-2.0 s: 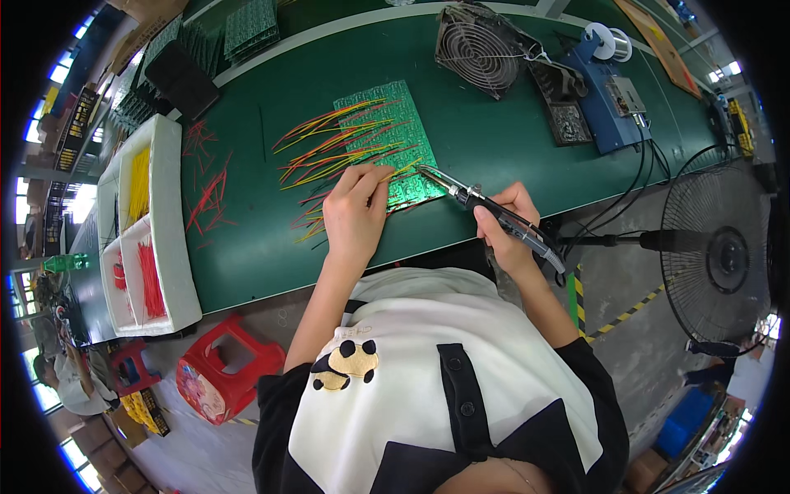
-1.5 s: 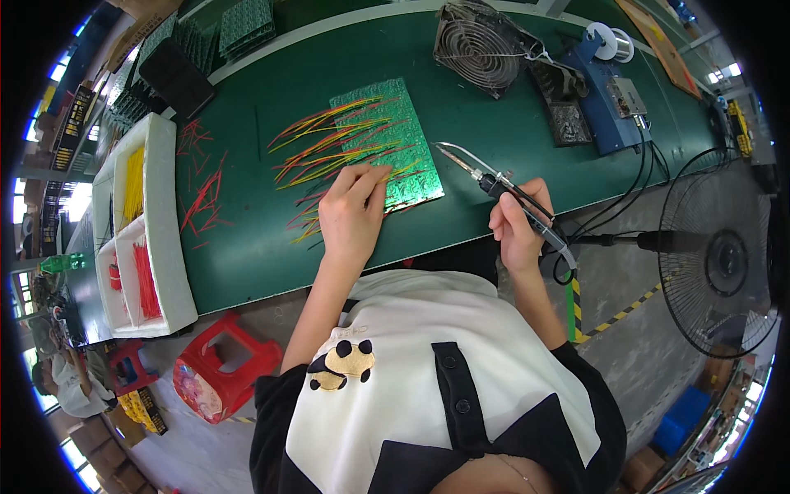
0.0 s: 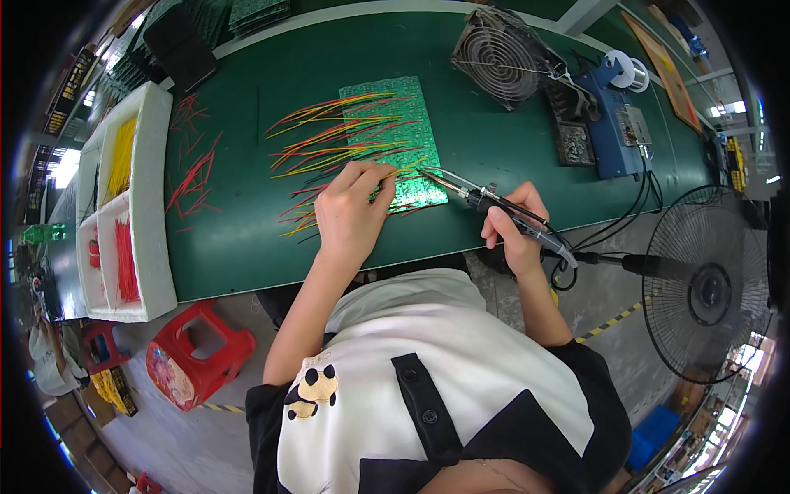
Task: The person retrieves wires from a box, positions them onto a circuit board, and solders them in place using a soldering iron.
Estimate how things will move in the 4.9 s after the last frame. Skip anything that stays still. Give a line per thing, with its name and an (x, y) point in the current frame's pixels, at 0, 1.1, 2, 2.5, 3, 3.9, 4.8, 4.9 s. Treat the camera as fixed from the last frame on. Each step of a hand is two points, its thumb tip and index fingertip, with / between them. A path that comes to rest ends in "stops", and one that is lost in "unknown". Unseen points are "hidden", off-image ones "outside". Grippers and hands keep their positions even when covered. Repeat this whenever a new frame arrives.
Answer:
soldering iron with solder feed tube: (496, 207) (506, 201) (496, 206) hidden hidden (533, 184) stops
right hand: (490, 208)/(504, 210) (507, 200)/(516, 207) (494, 205)/(507, 207) unknown

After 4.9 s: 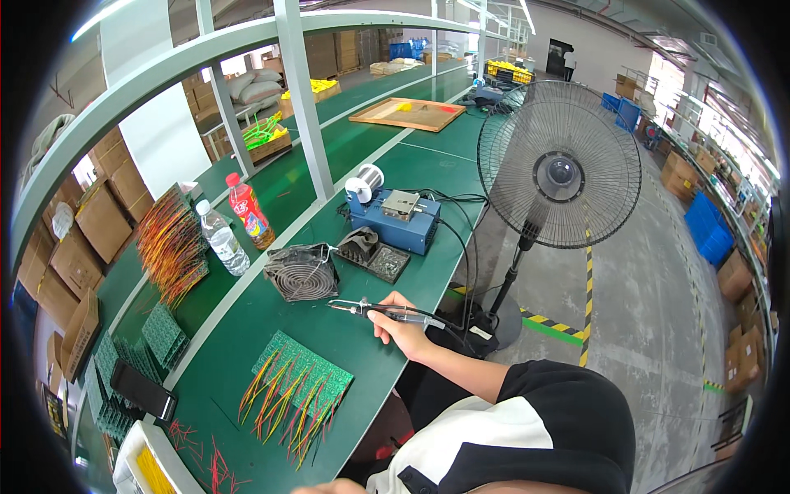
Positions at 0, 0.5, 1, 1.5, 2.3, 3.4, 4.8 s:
soldering iron with solder feed tube: (388, 312) (385, 311) (392, 307) (384, 323) (398, 353) (401, 365) (381, 290)
left hand: outside outside (333, 423)/(328, 420) (333, 417)/(331, 411) (336, 412)/(331, 407) stops
right hand: (371, 314)/(380, 313) (370, 314)/(378, 312) (381, 309)/(390, 304) (376, 326)/(383, 319) (396, 356)/(403, 346) (399, 369)/(408, 361) (379, 290)/(387, 293)

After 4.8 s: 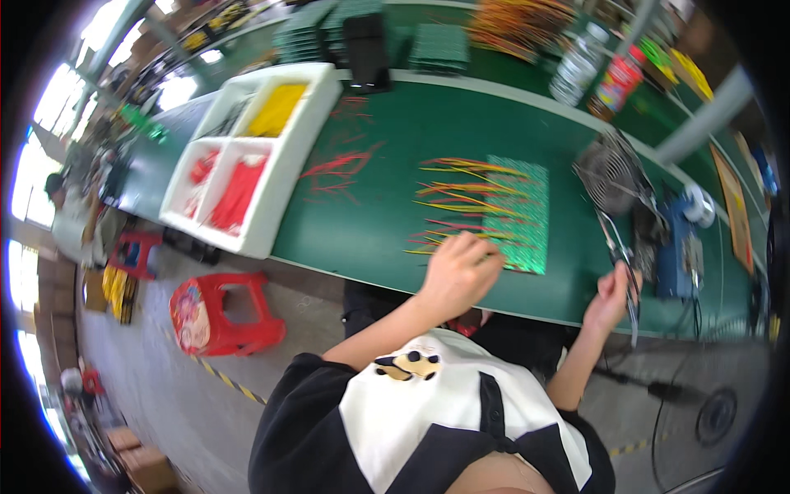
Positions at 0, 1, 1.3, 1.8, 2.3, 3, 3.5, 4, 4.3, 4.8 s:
small bunch of red wires: hidden (243, 172) (229, 159) (221, 160) (219, 164) (287, 177) (356, 193) (436, 147) (441, 156) (479, 144)
left hand: (494, 267)/(498, 262) (249, 174)/(247, 174) (232, 161)/(235, 162) (217, 155)/(221, 155) (214, 159)/(218, 158) (250, 169)/(251, 158) (359, 201)/(362, 210) (440, 163)/(436, 168) (455, 178)/(442, 181) (484, 162)/(485, 161)
right hand: (623, 264)/(622, 273) (627, 261)/(624, 274) (626, 261)/(625, 270) (628, 261)/(624, 271) (627, 258)/(624, 268) (610, 252)/(614, 261) (623, 262)/(622, 273) (617, 259)/(619, 267) (618, 261)/(620, 269) (613, 243)/(615, 251)

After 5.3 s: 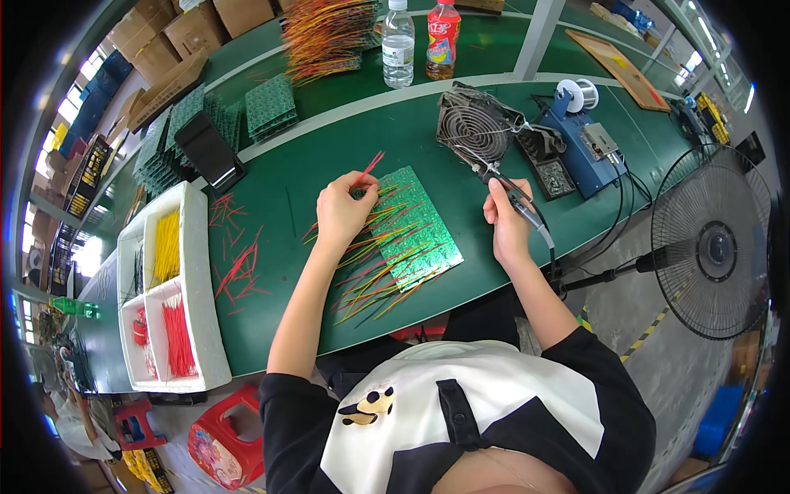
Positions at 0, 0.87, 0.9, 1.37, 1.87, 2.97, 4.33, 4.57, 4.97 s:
soldering iron with solder feed tube: (506, 188) (475, 199) (475, 199) (461, 204) (460, 206) (513, 205) (506, 207) stops
small bunch of red wires: (367, 173) (373, 181) (373, 181) (374, 182) (373, 182) (375, 179) (368, 204) stops
left hand: (374, 188)/(371, 186) (374, 189)/(375, 184) (374, 189)/(375, 184) (375, 190)/(375, 184) (375, 190)/(376, 185) (368, 183)/(372, 173) (373, 209)/(369, 210) stops
right hand: (492, 182)/(501, 187) (463, 198)/(474, 198) (463, 198)/(474, 199) (449, 204)/(460, 206) (448, 205)/(458, 206) (508, 200)/(512, 206) (499, 204)/(504, 209) stops

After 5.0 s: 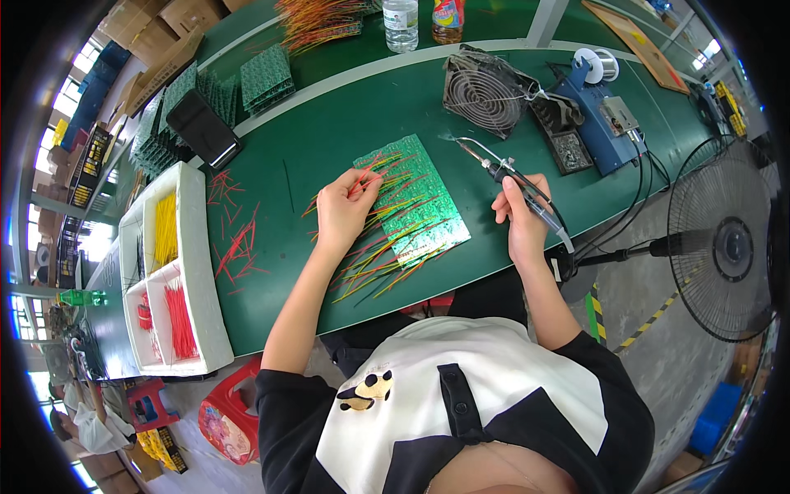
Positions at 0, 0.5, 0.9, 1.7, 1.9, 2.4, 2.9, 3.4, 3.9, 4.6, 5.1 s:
soldering iron with solder feed tube: (515, 183) (490, 195) (483, 197) (496, 194) (500, 189) (533, 183) (537, 181) (540, 184) (536, 185) (521, 201) (499, 223)
small bunch of red wires: (372, 179) (372, 181) (374, 181) (375, 180) (374, 179) (371, 177) (341, 173) (360, 186) (393, 187) (403, 192) (404, 197)
right hand: (508, 179)/(513, 185) (482, 193)/(492, 197) (473, 197)/(484, 199) (487, 189)/(496, 194) (493, 186)/(500, 191) (531, 178)/(533, 185) (532, 178)/(536, 184) (537, 179)/(540, 187) (534, 179)/(537, 185) (514, 201)/(523, 203) (489, 222)/(503, 224)

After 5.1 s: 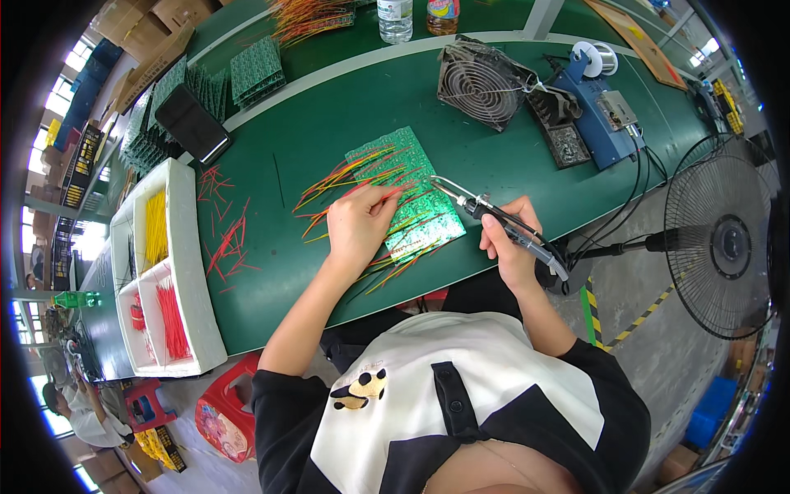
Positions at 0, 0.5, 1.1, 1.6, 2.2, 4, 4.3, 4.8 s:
soldering iron with solder feed tube: (495, 217) (490, 221) (514, 201) (535, 189) (533, 186) (513, 195) (495, 207) (491, 208)
green circuit board with wires: (405, 194) (405, 194) (405, 194) (405, 194) (395, 171) stops
small bunch of red wires: (397, 190) (399, 190) (397, 190) (391, 198) (422, 225) (389, 191) stops
left hand: (395, 198)/(392, 193) (397, 196)/(391, 191) (396, 196)/(391, 192) (379, 199)/(382, 192) (417, 234)/(413, 215) (381, 194)/(381, 191) stops
right hand: (485, 216)/(499, 219) (476, 220)/(490, 221) (507, 200)/(515, 205) (533, 185)/(535, 191) (528, 181)/(534, 186) (503, 193)/(513, 196) (483, 205)/(495, 207) (476, 207)/(491, 208)

